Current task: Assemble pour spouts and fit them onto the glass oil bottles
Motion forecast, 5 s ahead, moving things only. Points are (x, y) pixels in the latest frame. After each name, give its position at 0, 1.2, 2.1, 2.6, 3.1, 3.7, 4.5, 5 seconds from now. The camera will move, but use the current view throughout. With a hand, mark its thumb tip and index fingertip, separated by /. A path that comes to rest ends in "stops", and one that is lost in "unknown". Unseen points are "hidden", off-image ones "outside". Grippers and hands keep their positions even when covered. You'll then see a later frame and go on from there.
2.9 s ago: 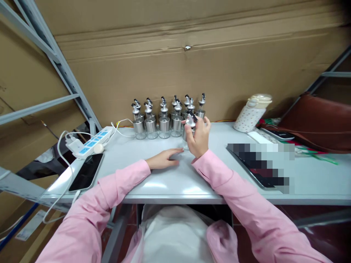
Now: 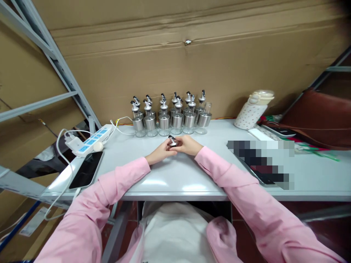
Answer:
silver pour spout: (173, 142) (172, 155) (172, 153) (171, 151) (173, 153) (174, 152) (173, 149) (173, 149)
black spout lever: (173, 139) (186, 140) (182, 141) stops
small black spout cap: (170, 136) (174, 148) (174, 147) hidden hidden hidden hidden hidden
left hand: (177, 153)/(177, 144) (180, 161)/(164, 161) (178, 156)/(166, 161) (177, 155)/(167, 160) (179, 160)/(166, 159) (181, 158)/(167, 154) (175, 141)/(171, 159) (178, 154)/(168, 156)
right hand: (168, 148)/(171, 149) (185, 134)/(188, 139) (180, 137)/(178, 140) (170, 146)/(175, 150) (170, 145)/(180, 150) (170, 142)/(182, 148) (171, 138)/(180, 145) (171, 139)/(181, 146)

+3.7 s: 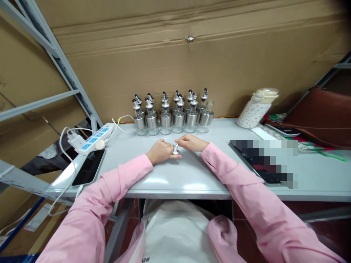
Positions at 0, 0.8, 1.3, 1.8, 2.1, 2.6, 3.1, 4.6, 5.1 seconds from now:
silver pour spout: (175, 150) (175, 147) (175, 147) (173, 141) (172, 139) (171, 138) (169, 138) (167, 141) (166, 139)
black rubber spout stopper: hidden (177, 148) hidden hidden hidden (166, 139) (166, 139) (163, 141) (162, 139)
left hand: (183, 156)/(169, 153) (177, 139)/(173, 157) (180, 153)/(170, 155) (173, 146)/(170, 141) (171, 141)/(170, 136) (173, 141)/(168, 141) (173, 142)/(167, 141) (163, 143)/(164, 148) (162, 140)/(162, 144)
right hand: (172, 141)/(183, 147) (173, 137)/(182, 144) (173, 138)/(183, 145) (174, 137)/(184, 144) (174, 137)/(181, 145) (177, 139)/(179, 137) (186, 155)/(188, 151) (168, 143)/(168, 139) (166, 140)/(172, 140)

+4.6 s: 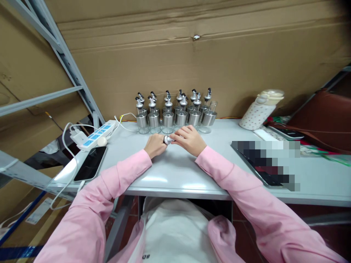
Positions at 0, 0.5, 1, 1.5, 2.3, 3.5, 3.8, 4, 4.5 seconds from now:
silver pour spout: (168, 140) (168, 138) (164, 136) (159, 135) (165, 137) (174, 128) stops
black rubber spout stopper: (165, 140) (164, 138) (159, 135) (155, 135) (160, 136) (170, 124) stops
left hand: (165, 142)/(165, 146) (163, 139)/(164, 143) (161, 130)/(158, 134) (153, 136)/(155, 139) (160, 132)/(161, 134) (105, 157)/(84, 154) (104, 158)/(87, 149) (103, 158)/(89, 149) (111, 154)/(94, 144)
right hand: (170, 142)/(170, 138) (168, 139)/(174, 139) (165, 128)/(172, 140) (161, 140)/(165, 136) (164, 131)/(173, 141) (173, 126)/(172, 134) stops

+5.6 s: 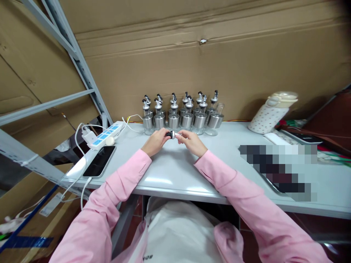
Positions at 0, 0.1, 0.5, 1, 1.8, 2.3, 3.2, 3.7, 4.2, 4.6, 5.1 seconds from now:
silver pour spout: (174, 134) (174, 135) (177, 136) (182, 124) (167, 157) (178, 163) (180, 166) (170, 159) stops
right hand: (175, 136)/(176, 139) (174, 135)/(177, 140) (176, 132)/(183, 140) (186, 125)/(182, 124) (168, 156)/(170, 158) (170, 154)/(170, 155) (175, 162)/(179, 154) (173, 167)/(171, 158) (173, 163)/(168, 153) (173, 153)/(170, 146) (202, 107)/(208, 100)

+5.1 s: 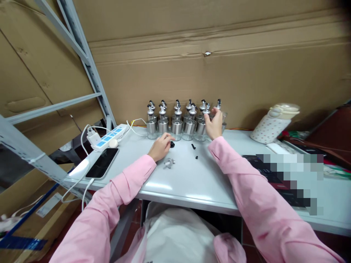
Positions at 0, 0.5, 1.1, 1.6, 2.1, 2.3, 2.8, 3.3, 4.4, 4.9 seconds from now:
glass oil bottle with steel sleeve: (202, 127) (205, 127) (191, 148) (184, 158) (183, 161) (184, 161) (187, 161) (186, 162) (208, 137) (205, 133)
silver pour spout: (207, 110) (216, 108) (200, 123) (192, 132) (186, 135) (186, 133) (199, 127) (195, 136) (224, 122) (214, 125)
left hand: (170, 143)/(176, 141) (170, 141)/(175, 139) (186, 157)/(187, 142) (190, 174)/(190, 159) (188, 178)/(188, 165) (189, 178)/(189, 166) (190, 179)/(189, 167) (189, 179)/(188, 165) (182, 160)/(184, 160) (182, 160)/(184, 161)
right hand: (205, 114)/(211, 108) (209, 111)/(212, 106) (197, 127)/(194, 123) (189, 136)/(184, 132) (187, 137)/(180, 136) (188, 135)/(180, 135) (200, 129)/(194, 127) (187, 149)/(192, 135) (213, 123)/(221, 118) (206, 131)/(216, 121)

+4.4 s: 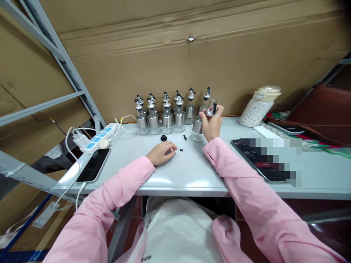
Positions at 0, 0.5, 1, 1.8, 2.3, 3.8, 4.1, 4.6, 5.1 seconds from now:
glass oil bottle with steel sleeve: (198, 126) (195, 123) (192, 119) stops
silver pour spout: (211, 110) (203, 114) (186, 141) (184, 143) (187, 146) (190, 137) (185, 133) (174, 137) (175, 146)
left hand: (175, 152)/(177, 152) (175, 152)/(177, 153) (175, 152)/(177, 153) (176, 155)/(181, 153) (176, 155)/(181, 154) (174, 152)/(178, 151) (172, 146)/(176, 135) (174, 143)/(174, 135) (179, 155)/(175, 142)
right hand: (201, 113)/(209, 106) (195, 121)/(204, 110) (181, 144)/(185, 145) (182, 149)/(181, 149) (189, 150)/(187, 150) (184, 143)/(186, 141) (182, 139)/(185, 132) (177, 134)/(180, 143) (177, 141)/(175, 144)

